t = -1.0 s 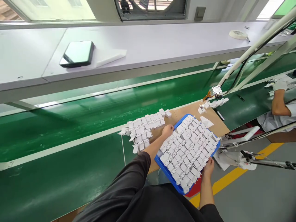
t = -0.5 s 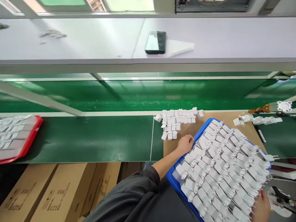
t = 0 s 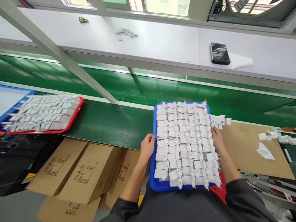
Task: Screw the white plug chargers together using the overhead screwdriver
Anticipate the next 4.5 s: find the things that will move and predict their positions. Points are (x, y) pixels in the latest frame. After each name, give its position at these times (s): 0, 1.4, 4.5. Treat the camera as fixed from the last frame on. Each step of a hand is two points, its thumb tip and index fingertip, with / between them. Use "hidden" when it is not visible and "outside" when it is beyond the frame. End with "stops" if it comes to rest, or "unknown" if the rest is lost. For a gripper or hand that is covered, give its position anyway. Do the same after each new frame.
blue tray of white chargers: (184, 146) (152, 133) (149, 129)
left hand: (154, 136)/(155, 139) (146, 151)/(145, 153) unknown

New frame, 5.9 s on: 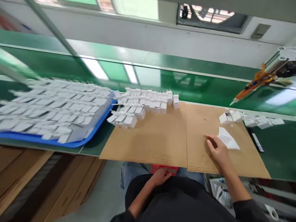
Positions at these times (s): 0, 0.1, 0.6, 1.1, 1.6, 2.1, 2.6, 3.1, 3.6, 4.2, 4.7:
orange overhead screwdriver: (253, 85) (253, 85) (253, 85) (253, 85) (251, 87) (252, 106) (254, 106) (251, 106) (252, 108) (247, 109) (236, 114)
white plug charger: (176, 102) (176, 102) (179, 103) (191, 125) (191, 126) (193, 125) (196, 126) (196, 126) (187, 127) (173, 133) (152, 131)
left hand: (174, 180)/(174, 178) (172, 185)/(173, 183) (177, 143)/(177, 142) (190, 130)/(189, 121) (191, 132)/(188, 122) (192, 130)/(192, 122) (196, 131)/(195, 124) (195, 131)/(195, 124) (186, 132)/(187, 125) (174, 138)/(172, 130) (146, 129)/(138, 122)
right hand: (209, 141)/(207, 137) (203, 136)/(202, 128) (177, 110)/(179, 99) (206, 131)/(208, 120) (231, 96)/(243, 87) (219, 121)/(225, 107) (215, 122)/(223, 110) (213, 121)/(219, 110) (216, 125)/(228, 109) (221, 121)/(234, 107) (222, 123)/(236, 106)

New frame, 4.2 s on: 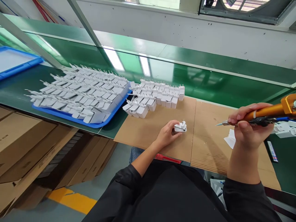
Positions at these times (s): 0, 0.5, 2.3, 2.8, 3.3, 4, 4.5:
orange overhead screwdriver: (271, 112) (256, 116) hidden hidden (244, 119) (291, 151) (288, 146)
white plug charger: (180, 128) (162, 123) stops
white plug charger: (142, 112) (142, 112) (151, 129) (151, 128) (152, 132) stops
white plug charger: hidden hidden (104, 141) (104, 141) (99, 143) (190, 139) (197, 138)
left hand: (181, 133)/(180, 125) (155, 120)/(148, 113) (151, 132)/(149, 126) (153, 136)/(145, 125) (108, 146)/(97, 139) (195, 144)/(190, 137) (205, 146)/(200, 136)

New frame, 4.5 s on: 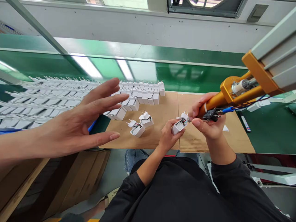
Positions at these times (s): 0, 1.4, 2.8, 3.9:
white plug charger: (179, 125) (179, 125) (179, 124) (173, 126)
left hand: (187, 130)/(182, 122) (178, 128)/(175, 120) (183, 128)/(178, 122) (175, 131)/(173, 125)

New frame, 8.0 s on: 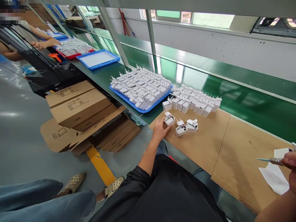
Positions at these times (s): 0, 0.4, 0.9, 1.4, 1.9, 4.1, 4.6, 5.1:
white plug charger: (169, 120) (174, 128) (210, 147) (216, 151) (219, 153) (158, 111) stops
white plug charger: (167, 105) (167, 105) (167, 105) (167, 105) (167, 105) (167, 105) (171, 115) (171, 127)
left hand: (171, 125)/(168, 117) (174, 132)/(171, 122) (200, 147)/(203, 138) (203, 150)/(207, 140) (205, 151)/(208, 141) (161, 113)/(154, 107) (172, 116)/(170, 111) (162, 118)/(163, 117)

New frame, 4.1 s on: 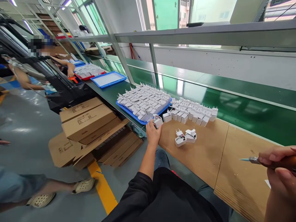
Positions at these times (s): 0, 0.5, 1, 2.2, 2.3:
orange overhead screwdriver: hidden hidden (287, 163) outside outside
white plug charger: (167, 117) (170, 125) (170, 137) (188, 148) (194, 150)
left hand: (161, 124)/(154, 118) (171, 126)/(169, 121) (162, 129)/(163, 127) (179, 139)/(178, 131) (192, 154)/(192, 143)

